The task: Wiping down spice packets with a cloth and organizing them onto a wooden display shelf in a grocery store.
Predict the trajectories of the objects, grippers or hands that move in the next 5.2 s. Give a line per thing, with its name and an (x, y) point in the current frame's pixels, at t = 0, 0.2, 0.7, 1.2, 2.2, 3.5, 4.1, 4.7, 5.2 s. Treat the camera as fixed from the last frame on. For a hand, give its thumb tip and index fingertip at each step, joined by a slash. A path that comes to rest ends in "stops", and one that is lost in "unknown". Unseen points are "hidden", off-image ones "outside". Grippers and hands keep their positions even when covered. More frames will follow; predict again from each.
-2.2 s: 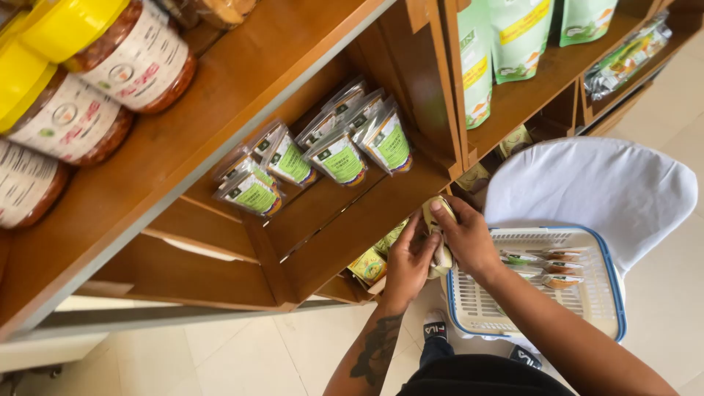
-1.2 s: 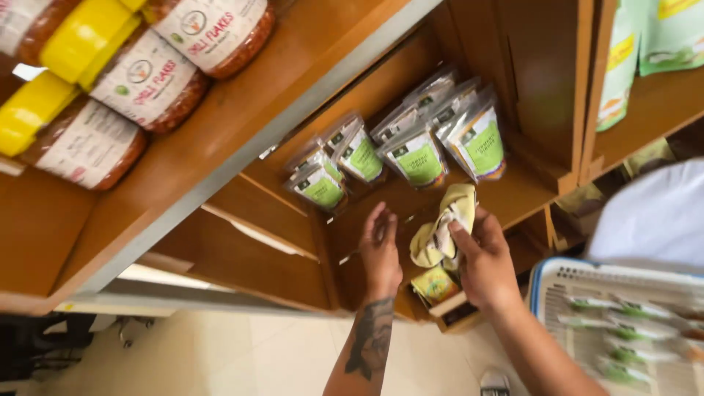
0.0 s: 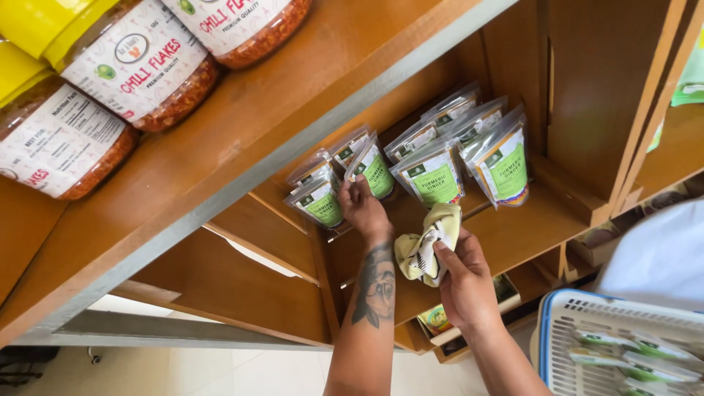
pale yellow cloth: (429, 244) (429, 257) (486, 314) (507, 268) (532, 368) (491, 262) (494, 282) (487, 306) (413, 324)
green-label turmeric ginger packet: (372, 172) (370, 173) (384, 279) (504, 366) (462, 317) (431, 197) stops
left hand: (360, 178)/(355, 177) (359, 183)/(352, 181) (352, 237)/(345, 240) (455, 299)/(450, 297) (425, 273)/(422, 272) (434, 223)/(413, 207) (445, 226)/(421, 207) (431, 264)/(405, 237) (392, 287)/(377, 262)
right hand: (442, 247)/(441, 227) (440, 261)/(438, 237) (504, 299)/(494, 280) (497, 310)/(495, 288) (525, 359)/(505, 324) (483, 243)/(496, 207) (483, 259)/(486, 226) (487, 277)/(487, 262) (401, 297)/(401, 275)

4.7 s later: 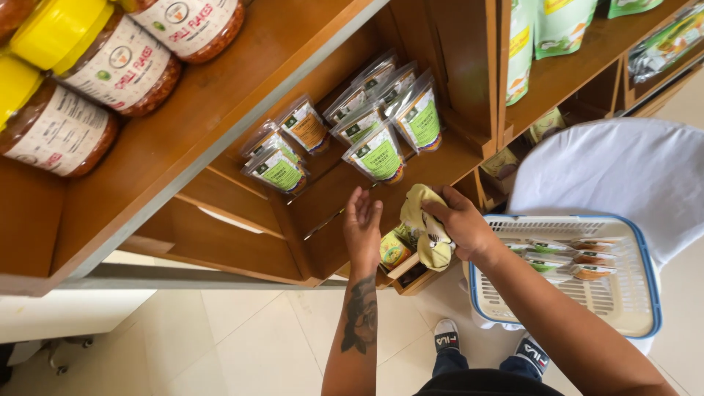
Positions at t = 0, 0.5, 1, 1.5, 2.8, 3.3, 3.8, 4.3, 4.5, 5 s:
pale yellow cloth: (426, 225) (371, 247) (314, 206) (294, 191) (322, 213) (429, 255) (404, 231) (404, 234) (447, 233) (434, 270)
green-label turmeric ginger packet: (277, 172) (277, 172) (277, 172) (271, 172) (305, 210) (398, 248) (408, 227) (392, 225) (394, 236) (391, 231)
left hand: (381, 205)/(358, 189) (352, 226)/(337, 210) (300, 200)/(285, 191) (283, 196)/(267, 191) (293, 205)/(267, 202) (403, 259)/(399, 241) (379, 222)/(417, 233) (360, 224)/(392, 218) (383, 218)/(396, 220) (373, 216)/(391, 221)
right hand: (422, 202)/(421, 193) (359, 228)/(357, 213) (312, 182)/(312, 182) (281, 185)/(288, 172) (314, 200)/(311, 194) (423, 220)/(418, 214) (407, 265)/(392, 246) (410, 266)/(400, 253) (451, 247)/(451, 226) (429, 263)/(419, 254)

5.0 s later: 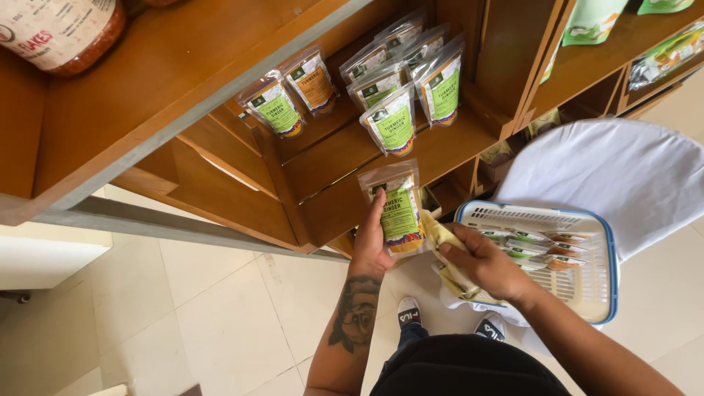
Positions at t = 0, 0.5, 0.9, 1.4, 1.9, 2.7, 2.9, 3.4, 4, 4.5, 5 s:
pale yellow cloth: (448, 257) (466, 225) (453, 270) (470, 255) (471, 198) (470, 173) (470, 175) (477, 178) (448, 197) (397, 190) (345, 166)
green-label turmeric ginger packet: (396, 210) (389, 214) (411, 219) (428, 200) (429, 170) (469, 99) (469, 101) (479, 94) stops
left hand: (381, 191)/(398, 199) (376, 198)/(416, 195) (393, 196)/(397, 195) (421, 224)/(411, 194) (425, 199)/(410, 174) (462, 137)/(443, 119) (458, 143)/(443, 125) (448, 157)/(428, 134) (426, 178)/(423, 162) (367, 167)/(357, 155) (291, 144)/(271, 147)
right hand: (443, 249)/(431, 238) (473, 213)/(459, 192) (432, 259)/(426, 241) (440, 253)/(440, 225) (449, 212)/(454, 180) (460, 169)/(469, 133) (461, 168)/(471, 132) (466, 168)/(473, 141) (445, 191)/(443, 164) (392, 181)/(392, 158) (345, 154)/(346, 136)

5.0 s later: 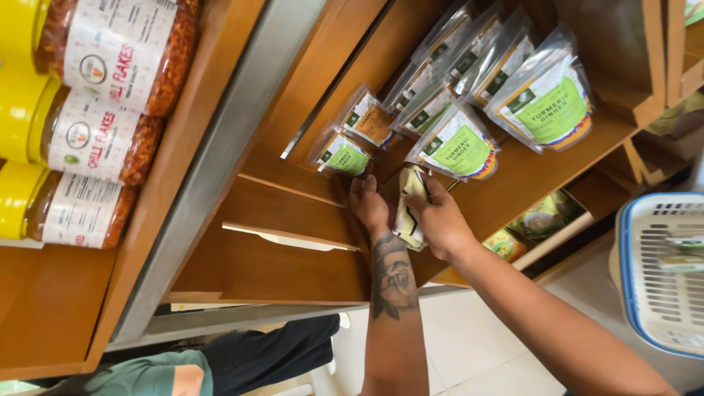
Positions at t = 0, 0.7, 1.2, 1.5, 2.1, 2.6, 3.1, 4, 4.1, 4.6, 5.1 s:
pale yellow cloth: (410, 207) (417, 197) (415, 205) (421, 213) (450, 261) (505, 253) (516, 239) (562, 283) (561, 316) (554, 279) (533, 249)
green-label turmeric ginger packet: (342, 155) (358, 155) (362, 159) (368, 173) (388, 242) (470, 270) (509, 301) (508, 274) (500, 265) (482, 228) (478, 184)
left hand: (371, 175)/(355, 179) (369, 170)/(344, 179) (370, 160)/(352, 172) (371, 179)/(354, 190) (386, 231)/(370, 229) (453, 266)/(459, 245) (482, 279)/(497, 250) (479, 253)/(508, 247) (472, 247)/(495, 238) (478, 222)/(472, 219) (475, 195)/(466, 186)
right hand: (408, 196)/(410, 174) (421, 180)/(418, 178) (416, 185)/(418, 175) (420, 203)/(424, 185) (447, 274)/(445, 258) (487, 298)/(476, 268) (515, 277)/(492, 252) (570, 282)/(545, 246) (554, 306)/(527, 275) (536, 247)/(521, 222) (517, 212)/(517, 181)

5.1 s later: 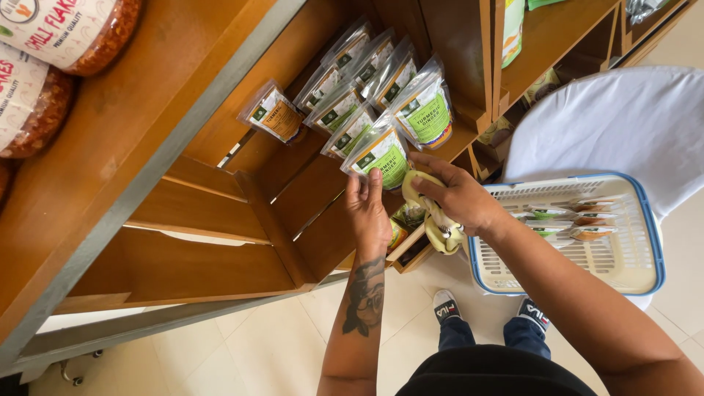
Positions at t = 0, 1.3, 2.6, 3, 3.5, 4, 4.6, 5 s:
pale yellow cloth: (431, 211) (442, 198) (372, 240) (345, 223) (343, 218) (331, 202) (329, 205) (324, 221)
orange-label turmeric packet: (276, 116) (276, 116) (276, 116) (276, 116) (276, 116) (276, 116) (282, 127) (281, 146)
left hand: (379, 173)/(370, 166) (401, 181)/(369, 167) (349, 210)/(332, 197) (324, 201)/(320, 197) (300, 180)/(290, 177) (287, 158)/(270, 161) (275, 142)/(265, 146) (266, 160)/(261, 160)
right hand: (415, 179)/(412, 154) (430, 170)/(439, 145) (372, 245)/(360, 213) (336, 224)/(333, 207) (340, 215)/(343, 199) (332, 201)/(331, 192) (329, 194)/(327, 210) (324, 218)/(321, 197)

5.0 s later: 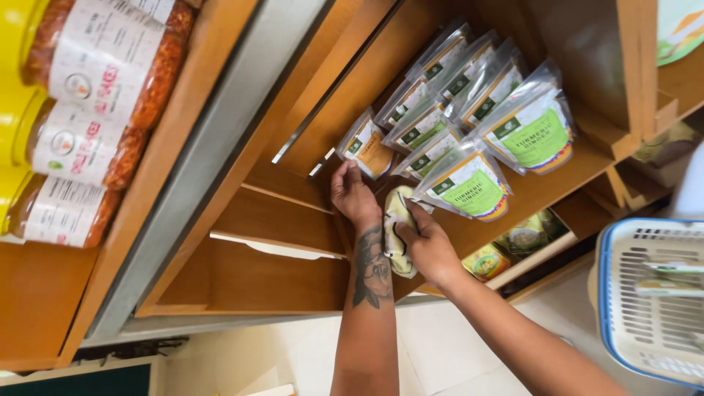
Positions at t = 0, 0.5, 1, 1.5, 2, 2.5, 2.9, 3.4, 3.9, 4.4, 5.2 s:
pale yellow cloth: (399, 229) (459, 339) (659, 374) outside outside outside outside outside outside (683, 341) (640, 232)
orange-label turmeric packet: (367, 147) (394, 248) (609, 318) outside outside outside stops
green-label turmeric ginger packet: outside outside outside outside outside outside outside (696, 317) (682, 329) (588, 352) (582, 299)
left hand: (352, 160)/(348, 159) (361, 256)/(360, 254) (583, 316)/(587, 307) outside outside outside (648, 321)/(661, 305) (666, 321)/(669, 319) (661, 325)/(673, 319) (593, 347)/(623, 287) (530, 247)/(610, 258)
right hand: (399, 226)/(401, 204) (461, 314)/(441, 302) (668, 334)/(637, 304) outside outside outside outside outside outside (655, 339)/(649, 302) (623, 275)/(611, 251)

